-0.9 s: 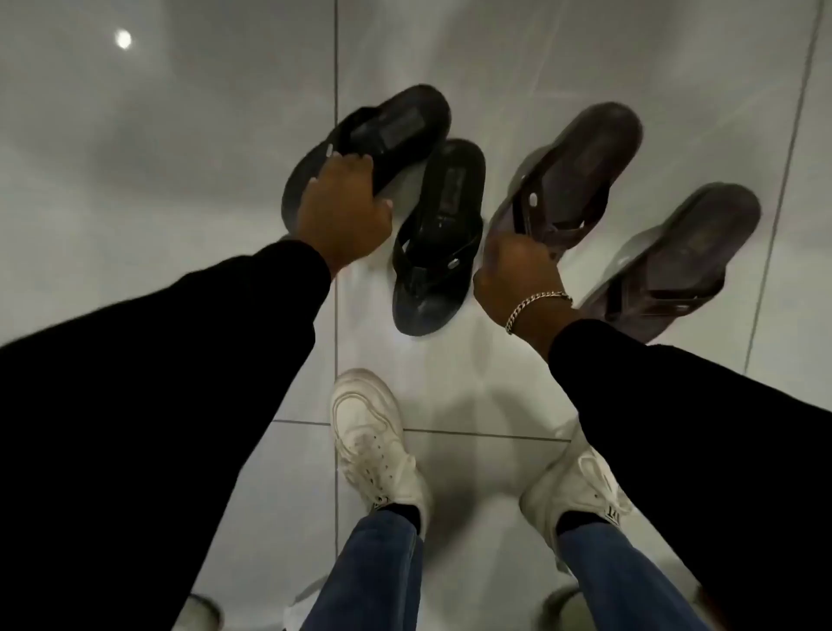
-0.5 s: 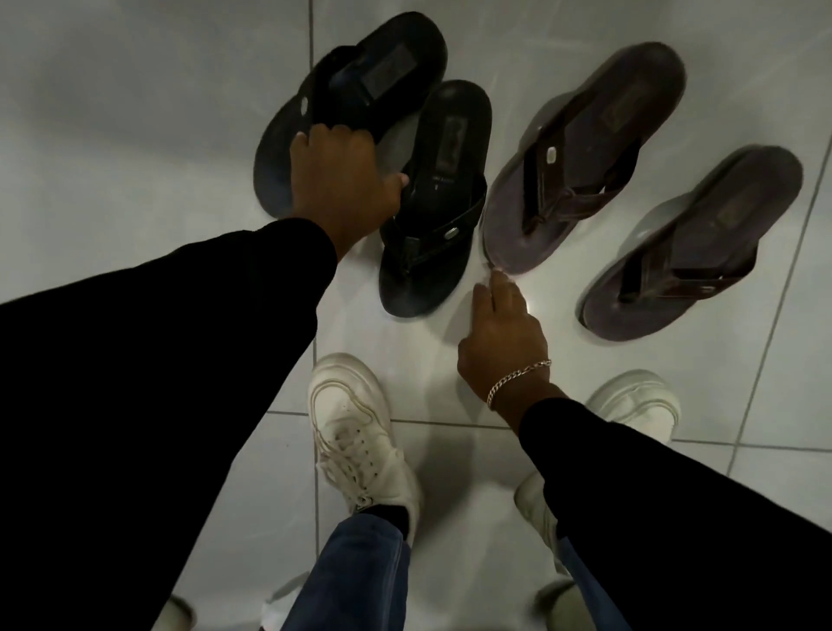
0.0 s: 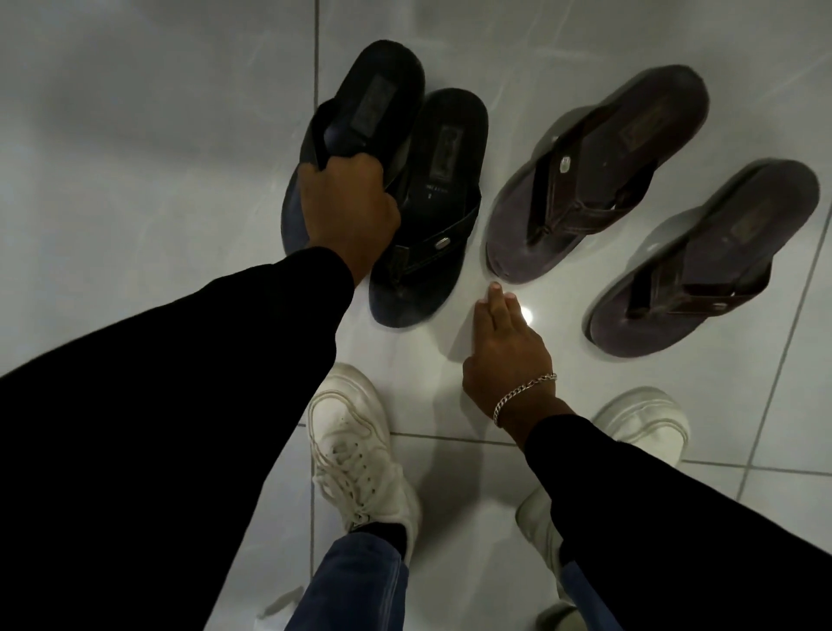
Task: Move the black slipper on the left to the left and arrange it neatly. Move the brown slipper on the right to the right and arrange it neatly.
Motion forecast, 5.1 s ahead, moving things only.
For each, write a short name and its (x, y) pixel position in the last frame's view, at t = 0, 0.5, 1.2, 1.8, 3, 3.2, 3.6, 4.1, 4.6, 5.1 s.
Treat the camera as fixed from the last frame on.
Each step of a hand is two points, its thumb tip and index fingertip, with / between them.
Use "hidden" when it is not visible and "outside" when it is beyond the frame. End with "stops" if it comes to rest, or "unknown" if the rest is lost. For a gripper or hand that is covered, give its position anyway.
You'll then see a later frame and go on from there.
black flip-flop slipper: (348, 154) (258, 151) (239, 164) stops
black flip-flop slipper: (430, 211) (350, 182) (336, 197) stops
brown flip-flop slipper: (594, 176) (594, 176) (594, 176) (594, 176) (736, 193) (791, 180) outside outside outside outside
brown flip-flop slipper: (703, 260) (703, 260) (703, 260) (703, 260) outside outside outside outside outside hidden
left hand: (379, 187)/(377, 196) (290, 166)/(281, 179) (363, 138)/(345, 116) (508, 204)/(497, 145) (647, 194)/(639, 117) (695, 169)/(686, 90) (738, 137)/(727, 58) (757, 123)/(750, 44) (721, 136)/(721, 60) (445, 158)/(430, 110)
right hand: (474, 356)/(485, 300) (478, 352)/(483, 300) (509, 326)/(506, 299) (687, 225)/(709, 245) (817, 183)/(825, 189) outside outside outside outside (552, 211)/(562, 146)

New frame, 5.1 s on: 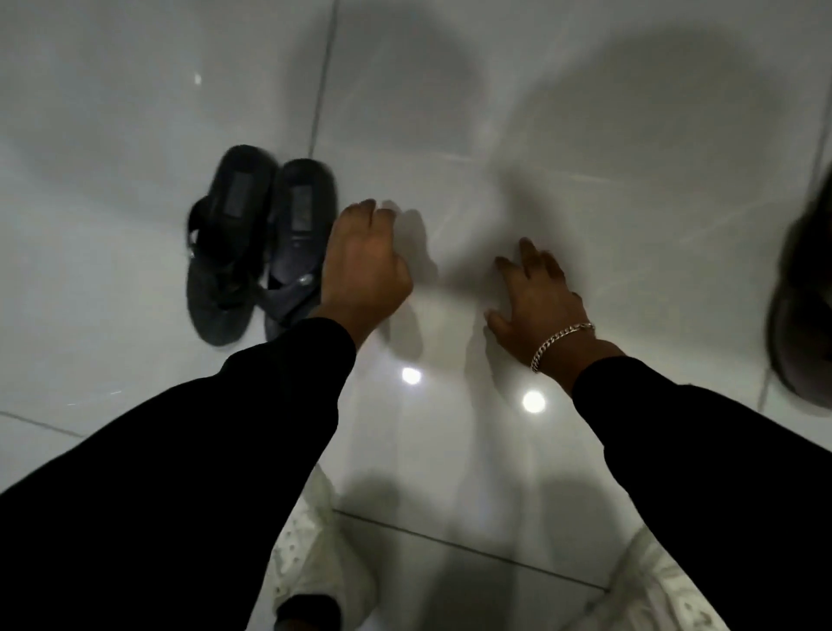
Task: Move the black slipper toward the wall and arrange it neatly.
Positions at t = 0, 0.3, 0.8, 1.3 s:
black flip-flop slipper: (230, 245) (225, 239) (226, 209) (222, 162)
black flip-flop slipper: (298, 255) (306, 260) (309, 236) (303, 190)
left hand: (385, 257)/(380, 216) (253, 252)/(242, 232) (242, 219)/(244, 222) (237, 157)/(238, 163)
right hand: (489, 311)/(503, 255) (401, 285)/(406, 228) (368, 280)/(374, 216) (372, 281)/(376, 213)

